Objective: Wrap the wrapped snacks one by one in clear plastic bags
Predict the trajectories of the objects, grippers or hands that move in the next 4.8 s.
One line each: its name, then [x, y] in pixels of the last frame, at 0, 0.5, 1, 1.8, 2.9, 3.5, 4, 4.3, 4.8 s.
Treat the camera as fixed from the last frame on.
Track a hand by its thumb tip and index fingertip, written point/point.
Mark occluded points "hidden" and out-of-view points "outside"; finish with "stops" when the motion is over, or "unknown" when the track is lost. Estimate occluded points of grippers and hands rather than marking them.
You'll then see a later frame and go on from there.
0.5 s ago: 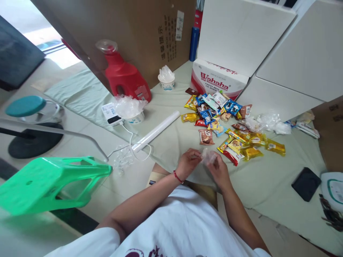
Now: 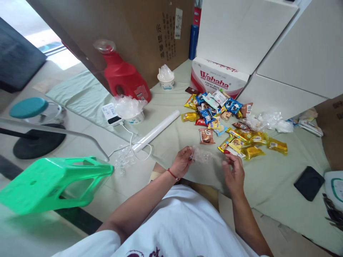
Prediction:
clear plastic wrap sheet: [202, 154] [202, 165] [207, 163] [206, 161] [202, 160] [201, 160] [207, 164] [210, 162] [204, 162]
left hand: [195, 147]/[192, 155] [190, 142]/[187, 150] [198, 152]/[195, 157] [182, 151]/[179, 151] [192, 159]/[186, 160] [181, 151]/[178, 155] [197, 154]/[204, 151] [197, 151]/[199, 142] [190, 151]/[194, 143]
right hand: [219, 161]/[222, 155] [219, 157]/[218, 160] [228, 158]/[227, 161] [238, 153]/[238, 154] [206, 164]/[209, 168] [223, 179]/[224, 186] [216, 155]/[218, 153] [232, 169]/[231, 172] [237, 135]/[238, 134]

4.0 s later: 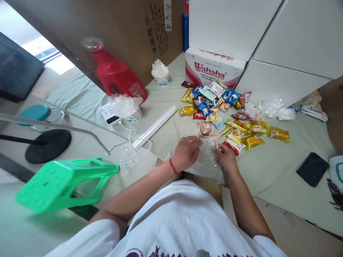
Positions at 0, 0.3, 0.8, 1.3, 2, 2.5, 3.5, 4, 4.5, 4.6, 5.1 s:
clear plastic wrap sheet: [206, 157] [209, 155] [204, 155] [205, 154] [190, 156] [193, 157] [192, 159] [196, 159] [193, 159] [193, 159] [200, 157]
pair of yellow snack bars: [228, 129] [228, 129] [228, 129] [223, 135] [186, 148] [201, 155] [189, 148] [192, 149] [195, 149] [195, 148] [198, 148]
left hand: [195, 147]/[202, 144] [196, 145]/[198, 136] [189, 146]/[193, 138] [189, 146]/[194, 137] [188, 136]/[195, 128] [179, 151]/[185, 142] [179, 149]/[183, 143] [187, 145]/[182, 141] [176, 139]/[175, 146] [173, 139]/[173, 142] [191, 149]/[191, 145]
right hand: [214, 147]/[217, 145] [231, 160]/[231, 164] [235, 127]/[237, 125] [225, 133]/[222, 133] [196, 145]/[193, 144] [211, 156]/[208, 152] [195, 154]/[191, 142] [194, 154]/[197, 148] [200, 155]/[199, 146] [199, 154]/[198, 146] [199, 153]/[198, 143]

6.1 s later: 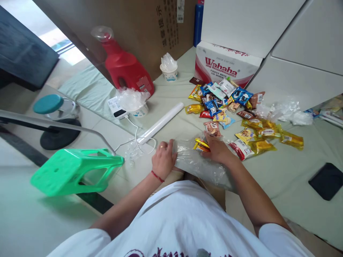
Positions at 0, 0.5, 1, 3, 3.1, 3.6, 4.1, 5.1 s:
clear plastic wrap sheet: [199, 160] [202, 162] [201, 158] [203, 149] [202, 149] [199, 151] [196, 150] [197, 147]
pair of yellow snack bars: [202, 146] [200, 145] [200, 143] [197, 138] stops
yellow snack bar: hidden hidden hidden [252, 104] [252, 105] [198, 152] [195, 153] [195, 153]
left hand: [175, 152]/[173, 140] [196, 149]/[199, 148] [188, 142]/[191, 137] [188, 138]/[192, 132] [187, 138]/[191, 132] [185, 136]/[189, 131] [179, 156]/[186, 149] [179, 129]/[179, 125]
right hand: [202, 153]/[204, 132] [203, 153]/[202, 138] [204, 150]/[203, 140] [255, 104]/[257, 106] [257, 110]/[259, 111] [207, 158]/[206, 154] [207, 185]/[206, 173] [224, 145]/[225, 142]

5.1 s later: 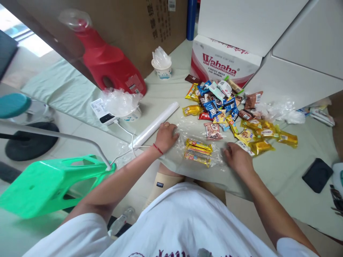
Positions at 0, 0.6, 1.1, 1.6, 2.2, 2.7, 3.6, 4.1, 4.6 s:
clear plastic wrap sheet: [198, 151] [196, 146] [192, 149] [192, 149] [201, 150] [201, 152] [252, 151] [314, 121] [318, 124]
pair of yellow snack bars: [199, 146] [199, 146] [196, 147] [194, 146] [200, 148] [200, 148] [249, 147] [314, 120] [318, 123]
yellow snack bar: [197, 159] [200, 159] [200, 157] [192, 153] [196, 154] [199, 154] [238, 156] [312, 127] hidden
left hand: [177, 133]/[177, 129] [190, 164]/[198, 158] [193, 152]/[196, 148] [169, 139]/[170, 132] [195, 150]/[198, 154] [194, 151]/[187, 140] [205, 162]/[212, 156] [190, 149]/[191, 147] [189, 150]/[192, 149]
right hand: [226, 148]/[226, 145] [205, 131]/[204, 129] [202, 140]/[199, 140] [194, 161]/[185, 153] [193, 166]/[187, 158] [215, 157]/[216, 155] [252, 153]/[249, 147] [319, 121]/[312, 122] [292, 113]/[292, 108]

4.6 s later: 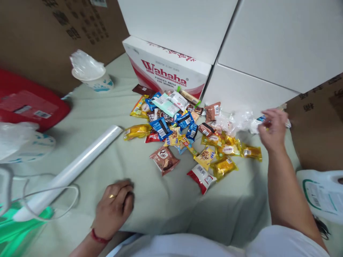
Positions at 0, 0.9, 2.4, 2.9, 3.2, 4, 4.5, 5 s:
clear plastic wrap sheet: [276, 135] [281, 143] stops
pair of yellow snack bars: [276, 134] [279, 141] stops
clear plastic wrap sheet: [228, 122] [174, 185] [167, 194] [173, 188] [173, 192] [173, 180] [164, 182] [171, 185]
left hand: [130, 192]/[135, 190] [142, 219]/[147, 212] [133, 225]/[132, 208] [121, 209]/[129, 202] [140, 223]/[143, 213] [111, 205]/[110, 200] [117, 207]/[114, 193] [169, 190]/[164, 182]
right hand: [251, 126]/[251, 120] [159, 222]/[169, 196] [151, 223]/[160, 207] [176, 217]/[182, 206] [175, 210]/[181, 197] [196, 205]/[201, 197] [174, 194]/[182, 179] [168, 212]/[164, 210]

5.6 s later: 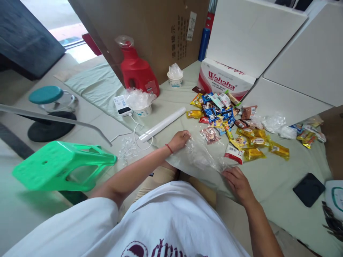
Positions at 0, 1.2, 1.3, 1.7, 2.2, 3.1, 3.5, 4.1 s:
clear plastic wrap sheet: [206, 153] [212, 158] [214, 158] [218, 158] [214, 156] [192, 148] [201, 157] [202, 155]
left hand: [194, 136]/[191, 139] [194, 131]/[190, 134] [198, 134]/[193, 138] [217, 157]/[209, 144] [212, 159]/[212, 149] [168, 140]/[168, 136] [201, 145]/[206, 143] [189, 148]/[191, 141]
right hand: [226, 176]/[220, 174] [211, 181]/[206, 177] [208, 179]/[203, 175] [199, 169]/[195, 165] [197, 168]/[192, 165] [201, 177]/[194, 171] [211, 189]/[202, 186] [223, 167]/[224, 162]

